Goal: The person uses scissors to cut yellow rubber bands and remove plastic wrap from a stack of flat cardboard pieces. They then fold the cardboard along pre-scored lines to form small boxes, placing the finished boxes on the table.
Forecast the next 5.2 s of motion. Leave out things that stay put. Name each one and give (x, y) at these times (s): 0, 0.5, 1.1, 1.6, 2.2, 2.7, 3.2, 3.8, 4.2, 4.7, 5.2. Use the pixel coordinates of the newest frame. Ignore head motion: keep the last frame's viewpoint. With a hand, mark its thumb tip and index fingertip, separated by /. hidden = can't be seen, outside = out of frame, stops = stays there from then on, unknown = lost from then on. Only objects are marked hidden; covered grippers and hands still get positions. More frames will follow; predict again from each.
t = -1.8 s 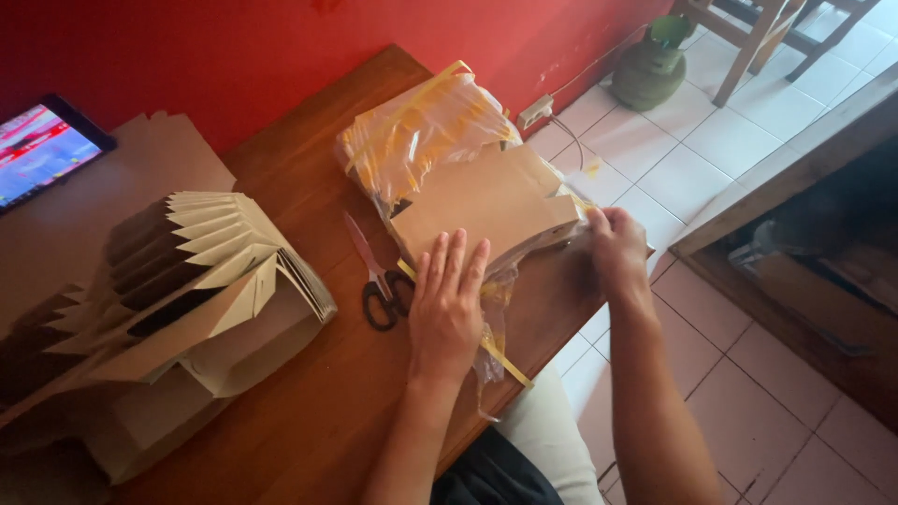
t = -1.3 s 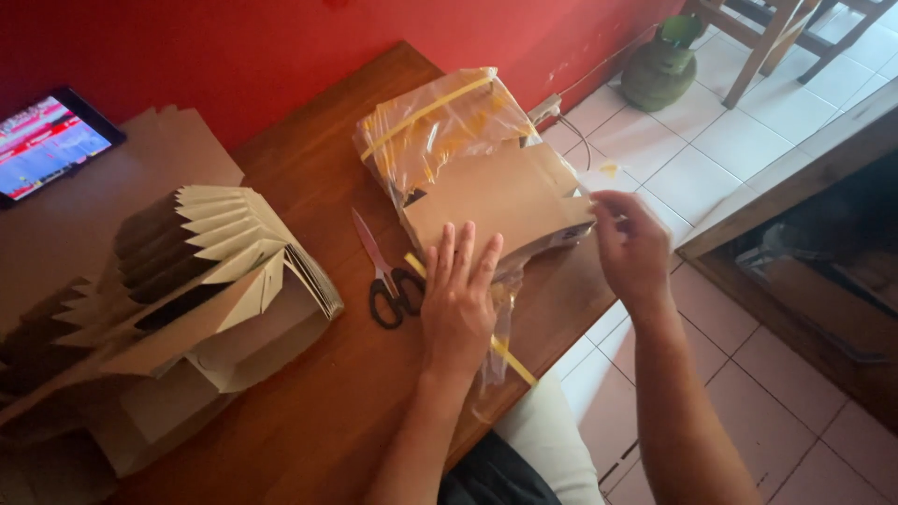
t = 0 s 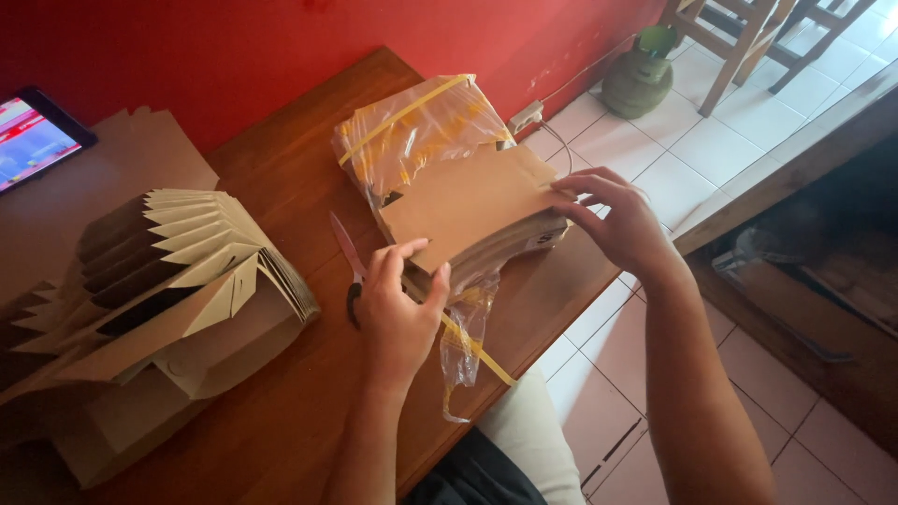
flat die-cut cardboard box blanks: (452, 182) (448, 179) (516, 260) (615, 271) (603, 269) (642, 247) (399, 434) (332, 447) (313, 452) (318, 460) (322, 435)
plastic-wrapped stack of flat cardboard: (443, 182) (443, 182) (443, 182) (442, 188) (431, 118) (422, 108) (431, 112) stops
black-handled scissors: (355, 274) (355, 274) (355, 274) (355, 274) (355, 274) (355, 274) (355, 274) (345, 291) (349, 253) (343, 248) (343, 248)
left hand: (446, 270)/(425, 247) (441, 247)/(424, 244) (453, 283)/(405, 256) (438, 286)/(454, 247) (463, 207)/(446, 167) (437, 223)/(425, 191) outside/(288, 484) outside outside outside outside
right hand: (552, 209)/(552, 182) (519, 210)/(507, 199) (659, 267)/(605, 279) (686, 353)/(689, 344) (677, 326)/(670, 314) (706, 328)/(708, 341) (512, 399)/(503, 373) (361, 330)/(345, 307) (365, 280)/(347, 265) (295, 344)/(310, 320) (369, 362)/(368, 335)

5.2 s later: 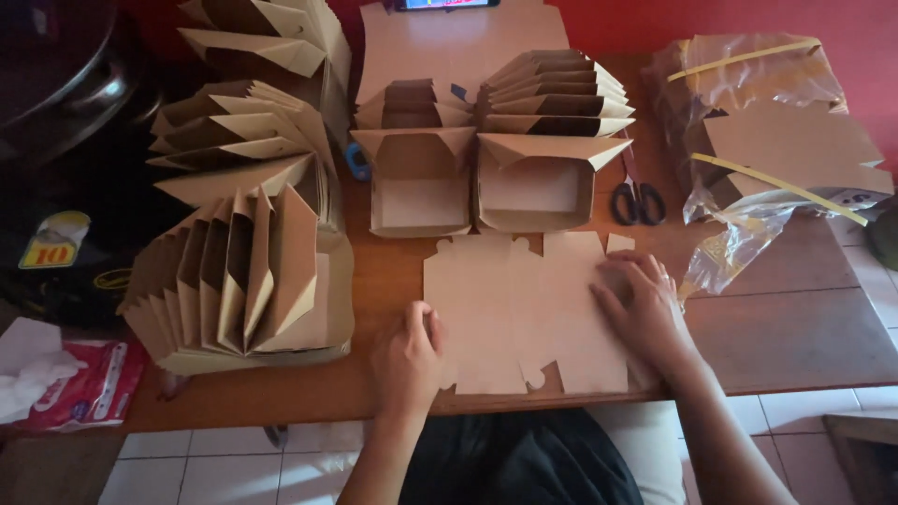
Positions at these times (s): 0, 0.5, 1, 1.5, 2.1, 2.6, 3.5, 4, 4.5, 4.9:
tall stack of nested cardboard boxes: (547, 143) (547, 143) (547, 143) (547, 143) (547, 143) (547, 143) (645, 156) (654, 67) (621, 41) (637, 35)
left hand: (431, 316)/(428, 318) (474, 394)/(463, 354) (454, 375)/(461, 362) (460, 347)/(452, 355) (501, 383)/(490, 349) (491, 375)/(493, 358) (523, 355)/(503, 342) (661, 163)/(585, 146) (644, 166)/(586, 143) (574, 208)/(540, 178)
right hand: (596, 289)/(602, 269) (518, 405)/(506, 358) (520, 372)/(510, 374) (496, 348)/(496, 314) (495, 348)/(520, 300) (496, 350)/(518, 303) (666, 224)/(644, 205) (667, 144)/(662, 126) (659, 84)/(659, 77) (685, 107)/(682, 110)

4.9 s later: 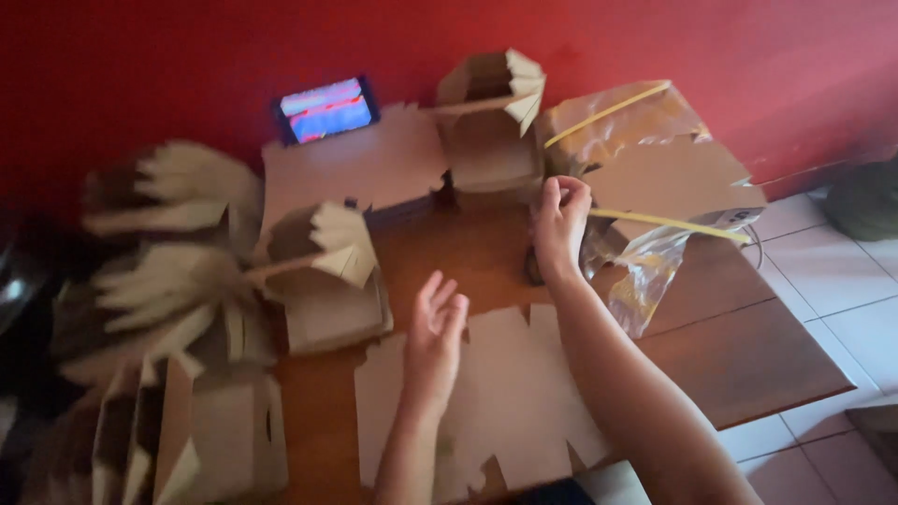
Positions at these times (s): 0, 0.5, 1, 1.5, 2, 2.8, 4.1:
black-handled scissors: (535, 261) (535, 261) (535, 261) (535, 261) (535, 261) (660, 327) (642, 333)
short stack of nested cardboard boxes: (323, 278) (323, 278) (449, 236) (518, 195) (511, 203) (525, 225) (522, 253)
left hand: (459, 300)/(432, 273) (307, 354)/(257, 345) (427, 324)/(391, 295) (500, 271)/(476, 251) (476, 272)/(455, 263) (494, 279)/(489, 289) (392, 488)/(387, 462)
right hand: (547, 181)/(551, 181) (370, 323)/(384, 288) (517, 284)/(510, 252) (555, 257)/(578, 221) (553, 262)/(568, 228) (678, 355)/(688, 336) (425, 473)/(410, 465)

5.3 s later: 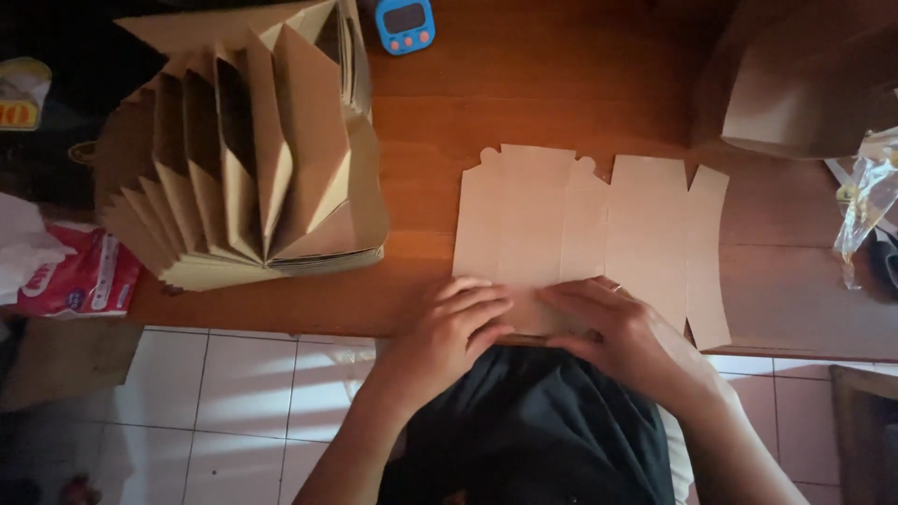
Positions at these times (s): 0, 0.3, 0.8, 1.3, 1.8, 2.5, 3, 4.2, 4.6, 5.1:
left hand: (509, 327)/(512, 304) (506, 306)/(515, 291) (518, 295)/(531, 282) (549, 272)/(528, 285) (550, 276)/(523, 280) (568, 244)/(554, 187) (568, 245)/(553, 189) (569, 246)/(569, 192) stops
right hand: (549, 345)/(548, 293) (557, 307)/(554, 303) (544, 282)/(563, 227) (543, 190)/(559, 144) (553, 180)/(545, 179) (592, 208)/(575, 192) (582, 192)/(585, 170) (569, 342)/(582, 286) (566, 336)/(578, 292) (580, 307)/(571, 298)

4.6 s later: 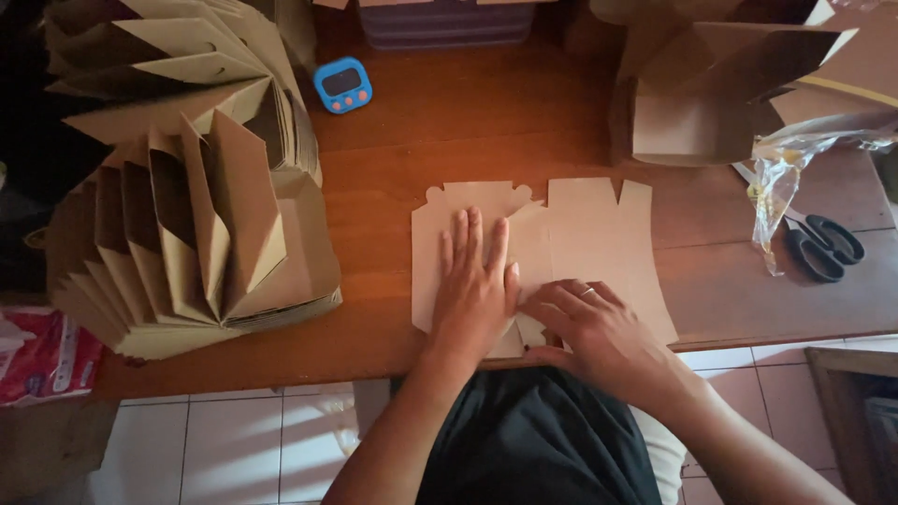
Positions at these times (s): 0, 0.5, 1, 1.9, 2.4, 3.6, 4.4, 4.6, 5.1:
left hand: (515, 271)/(505, 221) (513, 271)/(504, 222) (515, 271)/(503, 222) (446, 354)/(429, 311) (434, 339)/(434, 320) (419, 329)/(434, 317) (442, 309)/(412, 304) (444, 305)/(415, 303) (430, 295)/(415, 237)
right hand: (517, 356)/(524, 313) (532, 326)/(522, 319) (527, 308)/(550, 263) (497, 316)/(504, 275) stops

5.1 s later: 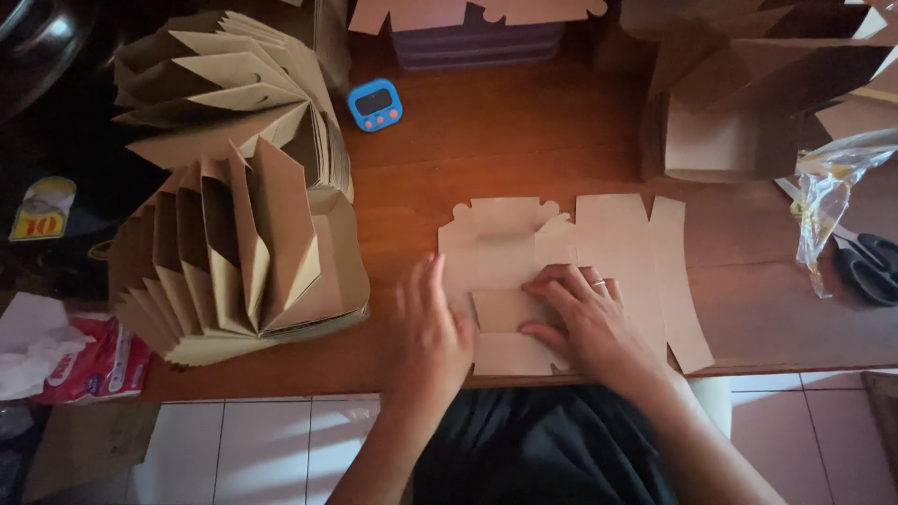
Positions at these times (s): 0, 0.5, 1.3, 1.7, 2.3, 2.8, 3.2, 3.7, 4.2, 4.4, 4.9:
left hand: (457, 309)/(444, 252) (445, 241)/(453, 205) (464, 231)/(465, 204) (465, 225)/(461, 222) (473, 265)/(470, 249) (487, 255)/(472, 242) (499, 258)/(469, 230) (479, 246)/(463, 229) (490, 273)/(468, 248) (498, 288)/(466, 258) (475, 263)/(470, 255)

